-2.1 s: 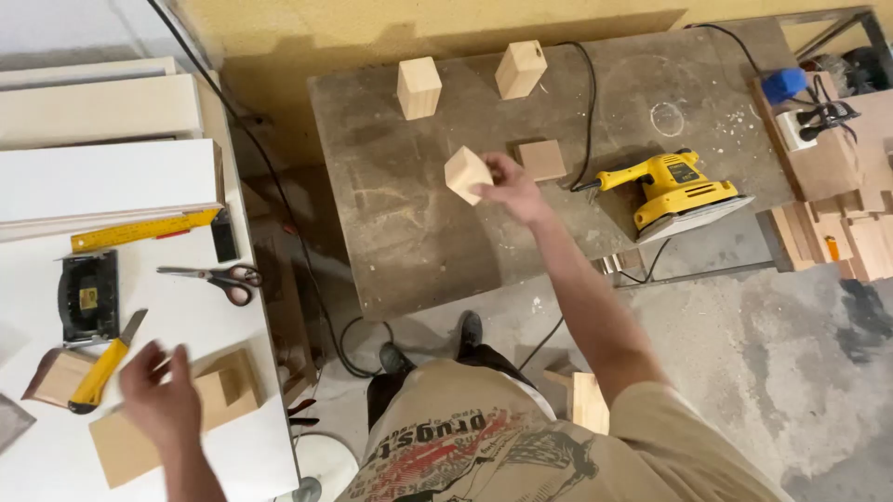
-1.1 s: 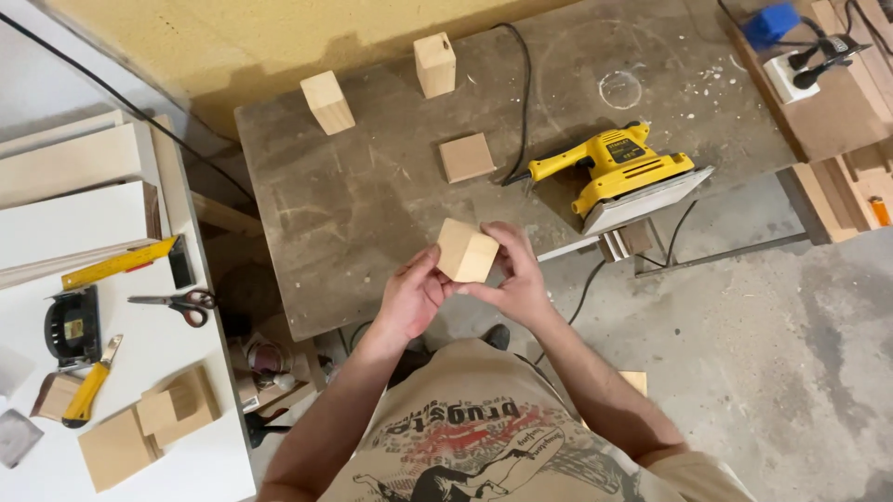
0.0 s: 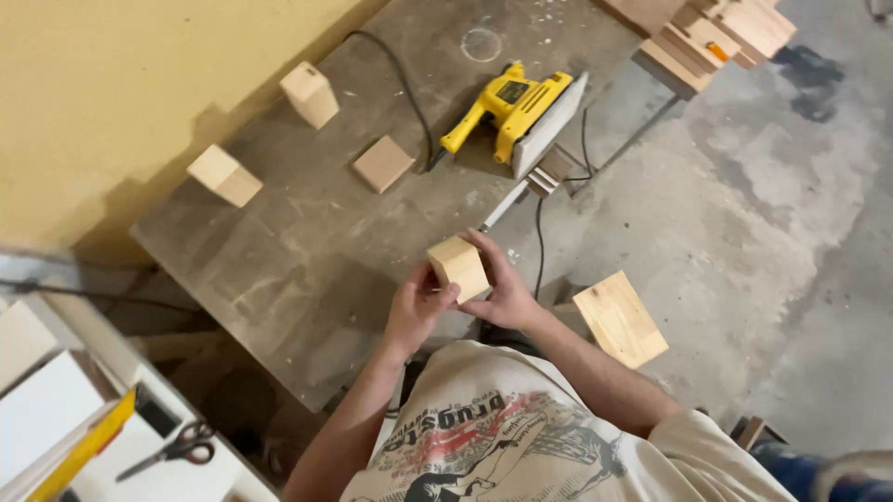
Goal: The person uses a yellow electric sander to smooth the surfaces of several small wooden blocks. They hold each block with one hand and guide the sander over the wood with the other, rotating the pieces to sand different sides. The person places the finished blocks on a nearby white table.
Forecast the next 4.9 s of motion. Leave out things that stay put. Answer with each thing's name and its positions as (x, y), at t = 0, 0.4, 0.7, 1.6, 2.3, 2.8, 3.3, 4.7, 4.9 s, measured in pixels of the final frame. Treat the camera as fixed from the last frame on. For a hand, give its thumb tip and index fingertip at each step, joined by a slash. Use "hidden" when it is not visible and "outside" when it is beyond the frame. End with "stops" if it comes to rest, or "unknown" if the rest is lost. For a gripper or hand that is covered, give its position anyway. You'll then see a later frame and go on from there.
small wooden block: (459, 269) (555, 243) (597, 216) (599, 205) (594, 196) (608, 194) (623, 202) (584, 156) (576, 164)
yellow electric sander: (523, 114) (523, 114) (522, 108) (553, 116) (551, 116) (555, 117) (550, 114) (544, 114) (543, 114)
left hand: (460, 284)/(450, 268) (481, 162)/(458, 154) (492, 126)/(468, 120) (518, 138)/(498, 138) (517, 145)/(496, 144) (510, 142)/(493, 138) (507, 139)/(483, 131) stops
right hand: (455, 304)/(475, 229) (548, 268)/(563, 222) (591, 237)/(606, 201) (601, 224)/(616, 196) (607, 207)/(608, 185) (639, 200)/(615, 180) (651, 202)/(608, 182) (584, 142)/(582, 164) (578, 153)/(576, 175)

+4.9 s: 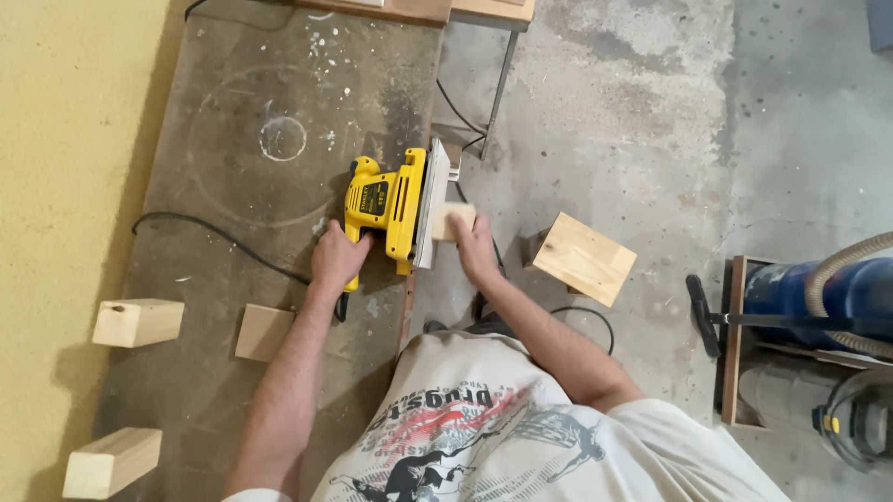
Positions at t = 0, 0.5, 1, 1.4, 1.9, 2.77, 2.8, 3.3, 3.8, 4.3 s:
small wooden block: (453, 220) (457, 196) (456, 201) (466, 238) (462, 233) (449, 225) (448, 228) (447, 240) (447, 241) (481, 232)
right hand: (448, 215)/(461, 223) (455, 187)/(465, 200) (448, 192)/(458, 204) (464, 236)/(474, 231) (467, 225)/(473, 227) (445, 221)/(457, 225) (444, 221)/(457, 225) (438, 232)/(452, 235) (439, 235)/(454, 239) (482, 249)/(497, 216)

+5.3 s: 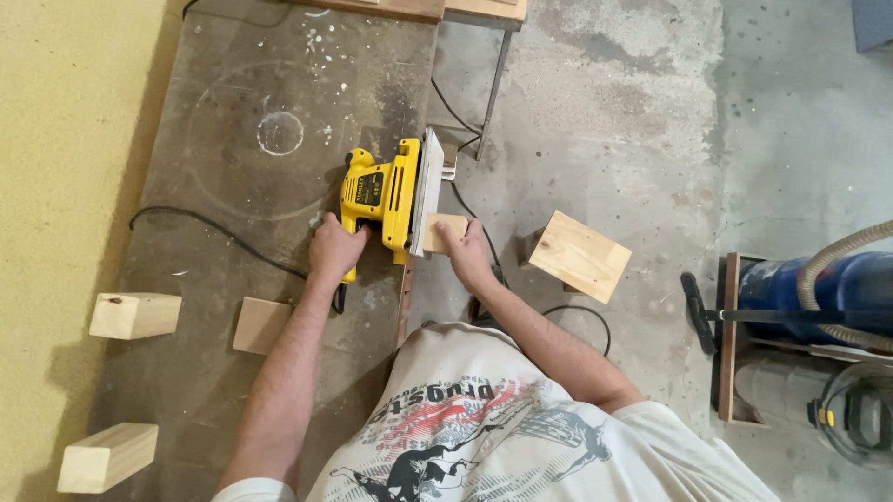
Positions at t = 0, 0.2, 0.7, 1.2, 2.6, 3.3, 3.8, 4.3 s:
small wooden block: (445, 233) (445, 223) (446, 221) (473, 226) (444, 236) (469, 232) (446, 237) (447, 233)
right hand: (437, 224)/(458, 227) (438, 216)/(457, 219) (440, 213)/(459, 217) (473, 221)/(486, 218) (435, 237)/(452, 232) (458, 237)/(474, 228) (442, 231)/(456, 236) (440, 229)/(455, 238)

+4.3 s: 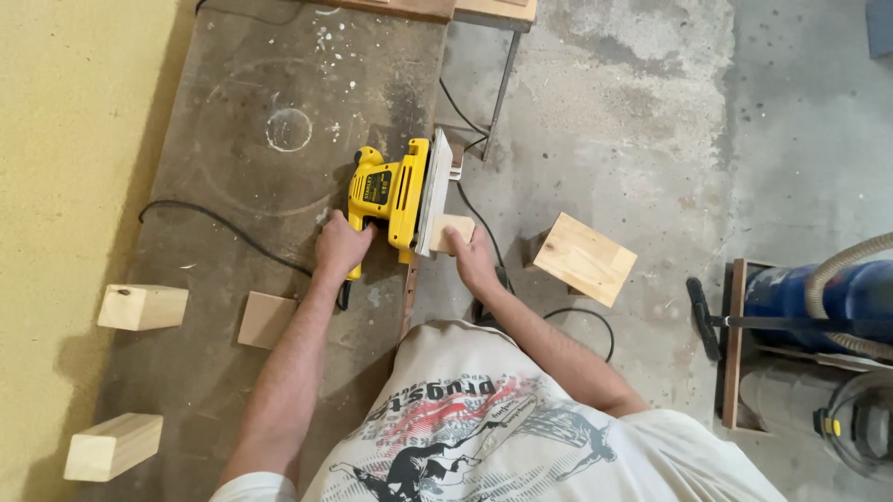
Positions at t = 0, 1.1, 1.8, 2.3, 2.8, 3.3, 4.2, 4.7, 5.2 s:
small wooden block: (452, 233) (454, 234) (533, 226) (509, 217) (441, 201) (384, 339) outside outside hidden
yellow electric sander: (393, 194) (391, 193) (385, 190) (376, 189) (384, 185) stops
left hand: (373, 227)/(348, 225) (374, 225)/(346, 224) (358, 235)/(342, 222) (344, 233)/(327, 223) (370, 224)/(339, 215) (356, 329)/(355, 330) outside outside (341, 385)/(313, 372)
right hand: (446, 229)/(460, 238) (455, 227)/(462, 234) (544, 220)/(494, 224) (534, 207)/(478, 202) (448, 194)/(431, 186) (385, 324)/(354, 315) (378, 465)/(389, 460) (393, 458)/(400, 453) (432, 384)/(436, 387)

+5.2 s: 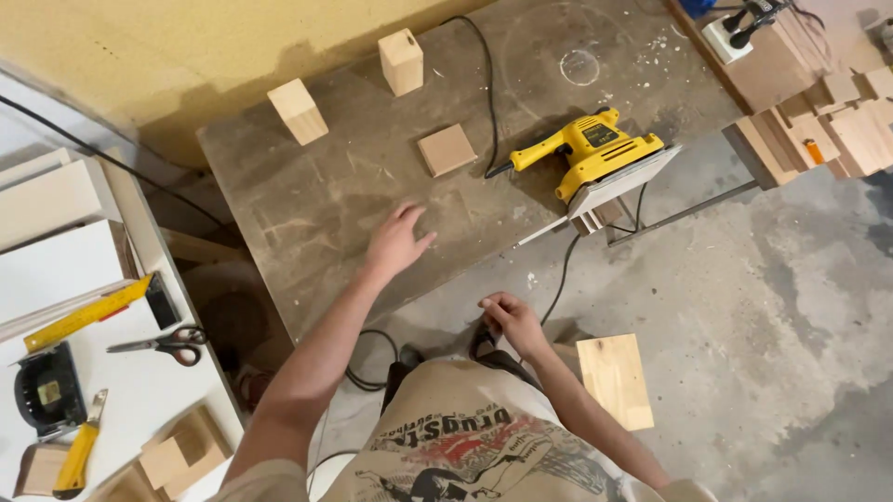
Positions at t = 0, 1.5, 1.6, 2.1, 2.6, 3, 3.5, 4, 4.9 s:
wooden block with dark knot: (297, 112) (391, 149) (435, 175) (519, 229) (548, 243) (553, 247) (564, 247) (570, 254) (613, 287)
left hand: (437, 234)/(426, 210) (357, 137)/(375, 132) (399, 159)/(428, 157) (491, 211)/(508, 214) (512, 213)/(540, 206) (520, 223)/(544, 208) (525, 237)/(554, 213) (535, 270)/(546, 217) (558, 199)/(553, 184)
right hand: (485, 302)/(482, 309) (510, 250)/(512, 243) (489, 237)/(512, 192) (506, 248)/(548, 198) (546, 272)/(595, 236) (560, 279)/(616, 245) (571, 281)/(598, 262) (579, 283)/(623, 250) (629, 294)/(635, 278)

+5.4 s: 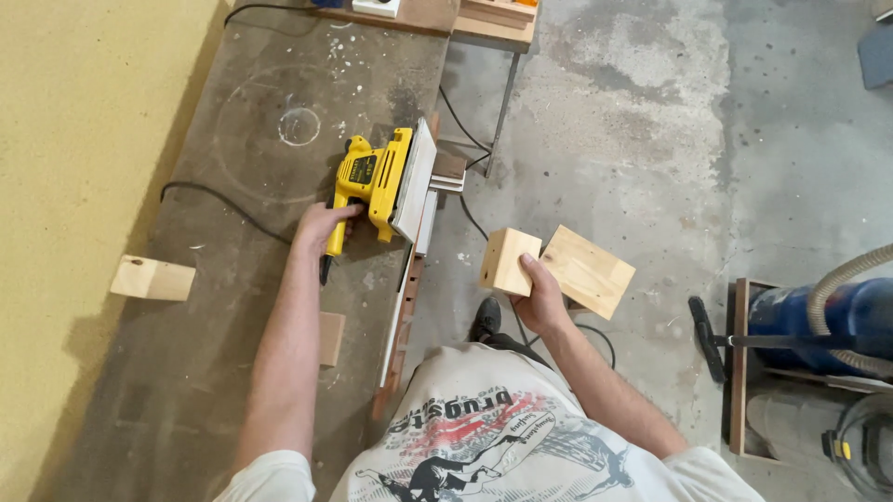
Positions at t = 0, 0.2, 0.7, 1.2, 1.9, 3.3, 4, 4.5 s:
wooden block with dark knot: (509, 261) (510, 243) (506, 212) (509, 189) (503, 207) (446, 174) (452, 165) (442, 207)
right hand: (524, 258)/(515, 252) (524, 236)/(510, 237) (526, 201)/(501, 200) (530, 173)/(484, 176) (518, 193)/(500, 202) (441, 164)/(468, 155) (446, 152)/(474, 149) (437, 195)/(466, 189)

